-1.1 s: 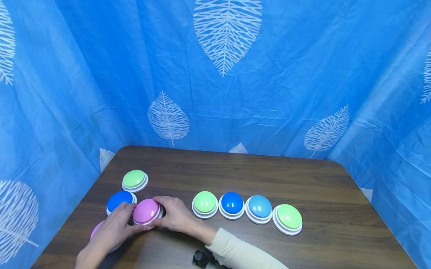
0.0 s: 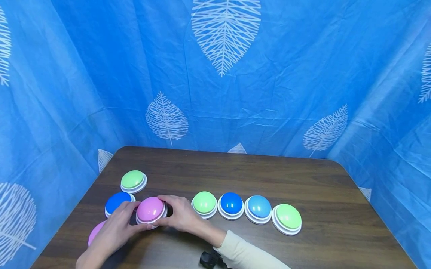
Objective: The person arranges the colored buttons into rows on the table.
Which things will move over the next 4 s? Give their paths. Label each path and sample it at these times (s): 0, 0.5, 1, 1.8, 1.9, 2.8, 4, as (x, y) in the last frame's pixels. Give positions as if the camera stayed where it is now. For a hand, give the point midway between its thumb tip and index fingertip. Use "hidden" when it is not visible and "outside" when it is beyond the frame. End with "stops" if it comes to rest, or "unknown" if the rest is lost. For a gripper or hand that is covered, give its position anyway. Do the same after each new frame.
pink button with white base: (151, 211) (166, 214) (186, 221) (203, 235) stops
left hand: (148, 216) (164, 218) (184, 227) (202, 241) (203, 241) (201, 240) (180, 228)
right hand: (155, 211) (171, 215) (191, 223) (206, 238) (207, 238) (210, 237) (186, 227)

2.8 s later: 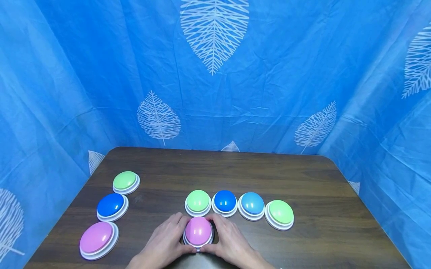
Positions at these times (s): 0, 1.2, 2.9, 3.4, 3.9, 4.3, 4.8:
pink button with white base: (98, 239) (98, 239) (99, 239) (98, 241) (100, 235) (123, 227) (169, 223)
left hand: (195, 239) (173, 227) (92, 250) unknown
right hand: (203, 236) (179, 226) (107, 245) (104, 244) (107, 236) (132, 225) (178, 223)

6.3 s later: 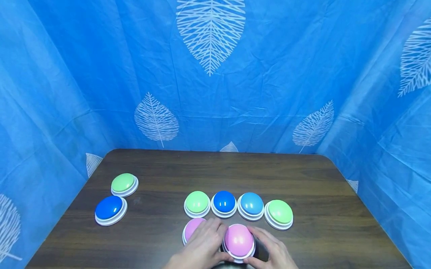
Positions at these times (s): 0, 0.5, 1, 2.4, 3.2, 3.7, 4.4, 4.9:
pink button with white base: (239, 241) (237, 243) (238, 240) (236, 235) (228, 232) stops
left hand: (232, 248) (229, 249) (231, 246) (229, 241) (221, 236) (220, 236) (220, 236) (220, 232)
right hand: (245, 246) (243, 247) (245, 243) (242, 239) (234, 236) (234, 236) (234, 235) (231, 232)

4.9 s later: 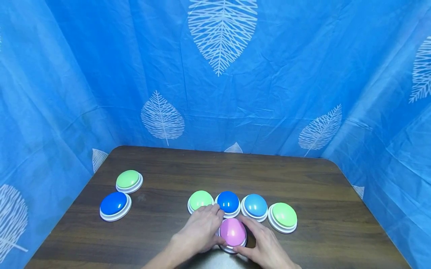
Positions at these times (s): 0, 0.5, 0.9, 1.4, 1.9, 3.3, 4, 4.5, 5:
dark blue button with white base: (115, 205) (115, 205) (115, 205) (115, 205) (115, 205) (112, 207) (110, 193) (132, 192) (168, 186)
left hand: (225, 233) (196, 220) (158, 214) (119, 216) (107, 221) (107, 213) (102, 201) (127, 199) (162, 192)
right hand: (235, 233) (207, 219) (169, 214) (138, 212) (127, 214) (117, 206) (117, 192) (139, 191) (174, 187)

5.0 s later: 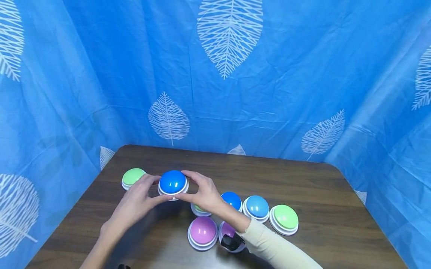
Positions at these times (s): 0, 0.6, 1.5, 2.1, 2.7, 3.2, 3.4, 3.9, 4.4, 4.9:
dark blue button with white base: (173, 184) (208, 183) (255, 205) (264, 231) (269, 243) stops
left hand: (168, 189) (202, 187) (250, 209) (258, 233) (261, 246) (262, 248) (261, 247) (260, 245) (258, 244) (259, 236)
right hand: (178, 185) (214, 184) (262, 210) (270, 236) (274, 247) (272, 249) (271, 248) (272, 247) (272, 247) (267, 235)

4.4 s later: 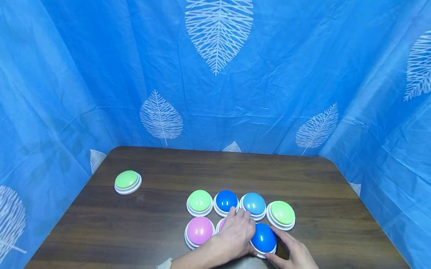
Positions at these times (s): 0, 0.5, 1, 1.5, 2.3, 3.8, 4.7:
left hand: (255, 241) (255, 234) (238, 217) (210, 202) (160, 194) (118, 199) (123, 195)
right hand: (268, 243) (264, 232) (246, 217) (216, 203) (177, 194) (134, 195) (133, 190)

